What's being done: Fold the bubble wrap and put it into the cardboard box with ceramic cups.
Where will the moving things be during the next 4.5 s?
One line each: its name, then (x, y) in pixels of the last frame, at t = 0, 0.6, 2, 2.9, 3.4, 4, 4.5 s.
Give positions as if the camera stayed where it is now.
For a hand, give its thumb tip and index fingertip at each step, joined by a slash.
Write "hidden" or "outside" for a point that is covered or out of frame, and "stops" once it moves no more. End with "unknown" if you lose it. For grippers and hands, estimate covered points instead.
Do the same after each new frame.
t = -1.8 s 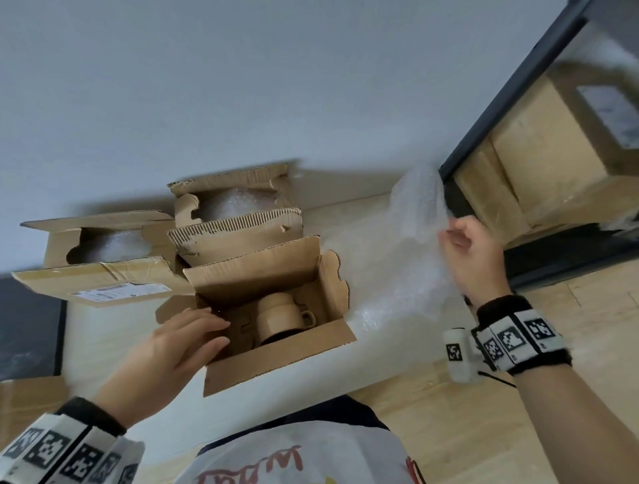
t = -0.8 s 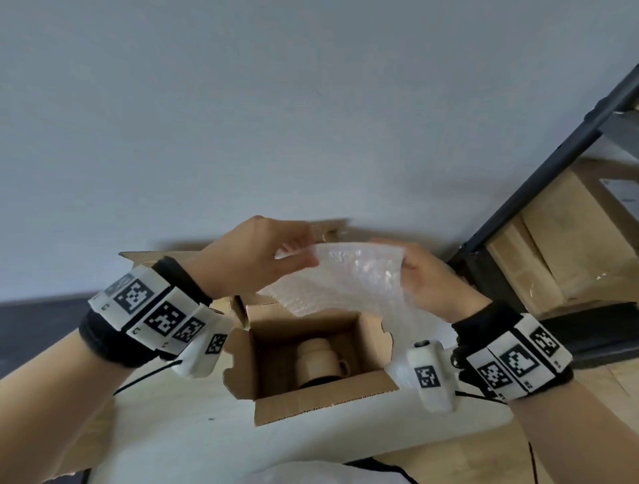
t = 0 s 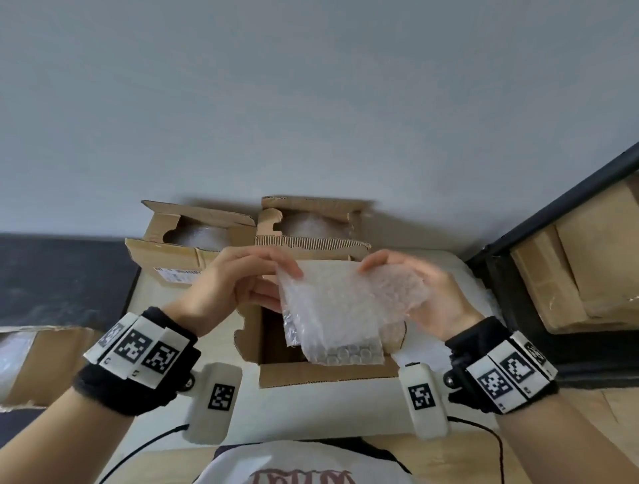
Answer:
clear bubble wrap sheet: (341, 309) (289, 330) (298, 336) stops
clear bubble wrap sheet: hidden hidden hidden (474, 274) (442, 236) (380, 242) (359, 271)
left hand: (278, 265)/(297, 275) (267, 355)/(259, 306) (302, 376)/(267, 326) (308, 387)/(290, 314) (400, 223)/(388, 184) (331, 217)/(333, 190) (355, 239)/(362, 217)
right hand: (385, 258)/(360, 269) (309, 315)/(307, 321) (420, 336)/(435, 307) (514, 288)/(507, 290) (471, 260)/(460, 253) (499, 251)/(493, 227) (370, 271)/(372, 255)

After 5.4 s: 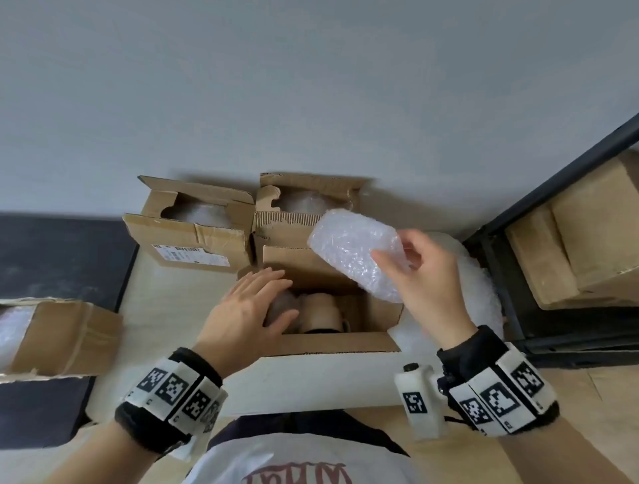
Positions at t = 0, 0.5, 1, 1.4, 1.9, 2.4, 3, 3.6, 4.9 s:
clear bubble wrap sheet: (357, 251) (265, 290) (268, 304) (274, 307) (279, 295) stops
clear bubble wrap sheet: hidden hidden hidden hidden hidden hidden (432, 290) (427, 227) (325, 208)
left hand: (298, 313)/(292, 281) (271, 349)/(238, 275) (268, 345)/(234, 275) (269, 348)/(241, 279) (273, 350)/(250, 328) (286, 368)/(279, 350) (297, 329)/(269, 342) (377, 294)/(364, 227) (304, 213)/(295, 186)
right hand: (374, 251)/(381, 242) (276, 312)/(276, 304) (282, 319)/(259, 305) (295, 314)/(279, 313) (358, 252)/(348, 249) (401, 316)/(416, 292) (418, 311)/(416, 311) (445, 227)/(440, 229) (385, 195)/(385, 186)

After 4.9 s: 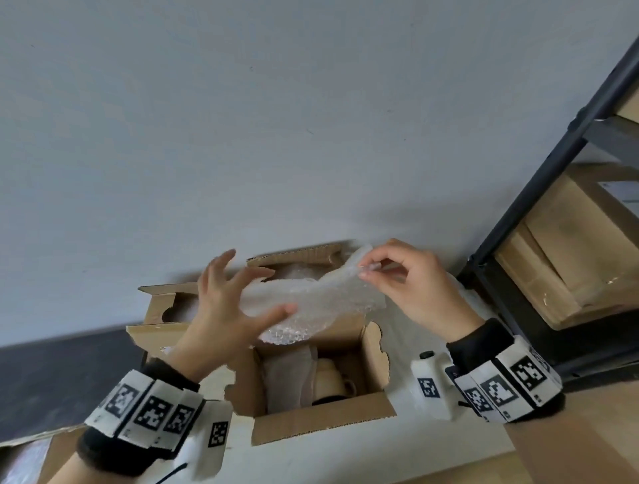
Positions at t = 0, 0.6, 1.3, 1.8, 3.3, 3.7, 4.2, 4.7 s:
clear bubble wrap sheet: (310, 299) (317, 298) (349, 316) (349, 352) (355, 376) stops
clear bubble wrap sheet: hidden hidden hidden hidden (441, 335) (441, 335) (431, 322) (430, 228)
left hand: (291, 311)/(281, 282) (288, 271)/(301, 282) (303, 368)/(300, 352) (297, 425)/(295, 414) (302, 421)/(290, 425) (303, 423)/(298, 417) (307, 423)/(297, 418) (366, 351)/(344, 287)
right hand: (360, 275)/(358, 269) (322, 315)/(333, 310) (364, 318)/(371, 315) (363, 376)/(357, 380) (435, 352)/(448, 328) (431, 365)/(442, 354) (457, 336)/(457, 338) (441, 237)/(442, 244)

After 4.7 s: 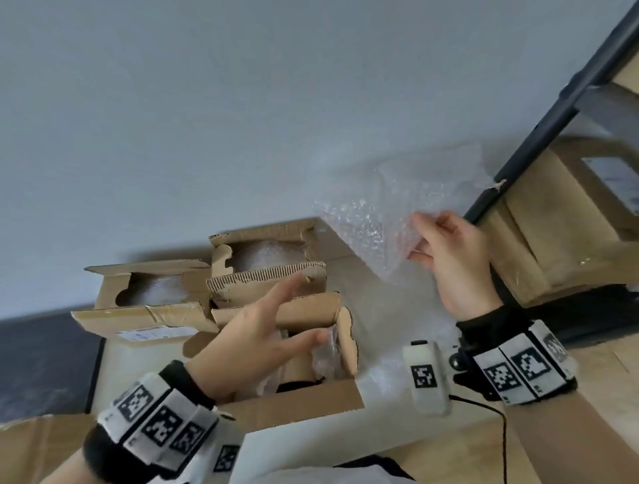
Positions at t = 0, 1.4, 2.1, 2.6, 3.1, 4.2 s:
clear bubble wrap sheet: (404, 205) (267, 285) (288, 265) (296, 340) (303, 329) (310, 352)
left hand: (325, 343)/(308, 270) (198, 289)/(193, 269) (240, 265)/(258, 260) (231, 311)/(245, 312) (253, 332)/(250, 293) (261, 405)/(265, 401)
right hand: (415, 215)/(416, 223) (324, 262)/(322, 245) (298, 277)/(290, 263) (318, 301)/(307, 308) (317, 324)/(317, 306) (292, 355)/(312, 353)

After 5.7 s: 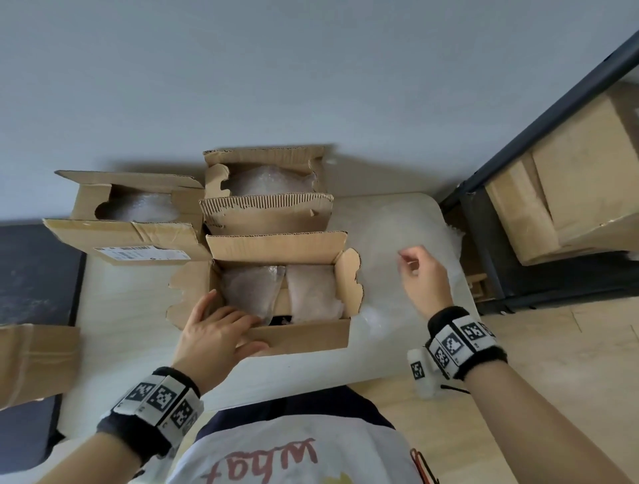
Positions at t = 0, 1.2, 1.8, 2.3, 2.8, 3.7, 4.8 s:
clear bubble wrap sheet: (401, 250) (417, 230) (427, 134) (323, 194) (295, 215) (274, 224) (251, 295)
left hand: (269, 335)/(255, 333) (273, 334)/(245, 297) (320, 195)/(274, 115) (284, 134)/(290, 136) (275, 146)/(324, 157) (233, 303)/(234, 272) (234, 338)/(226, 327)
right hand: (399, 261)/(400, 251) (450, 251)/(445, 248) (537, 141)/(512, 136) (436, 206)/(426, 201) (339, 224)/(349, 213) (297, 245)/(301, 234) (262, 303)/(247, 290)

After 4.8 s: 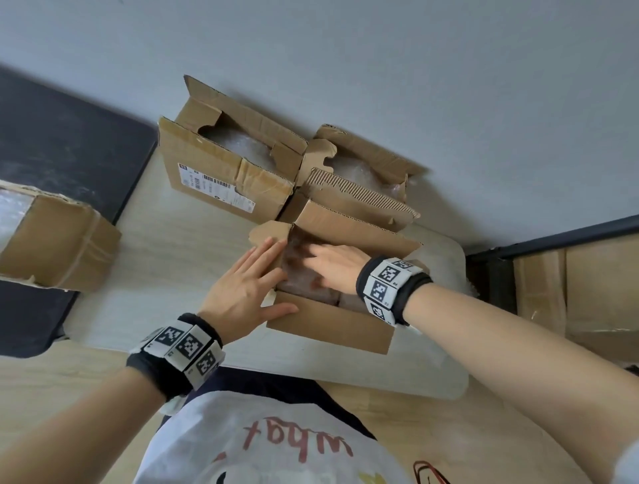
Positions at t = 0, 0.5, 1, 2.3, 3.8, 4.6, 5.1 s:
clear bubble wrap sheet: hidden hidden hidden (429, 297) (446, 257) (401, 234) (391, 219)
left hand: (298, 305)/(278, 291) (300, 301)/(290, 240) (313, 302)/(281, 287) (341, 314)/(295, 308) (401, 189)/(428, 191) (378, 200)/(373, 209) (364, 201)/(369, 193)
right hand: (315, 281)/(300, 263) (310, 283)/(298, 282) (432, 256)/(424, 248) (428, 312)/(425, 309) (498, 268)/(494, 262) (449, 237)/(470, 211) (431, 243)/(432, 235)

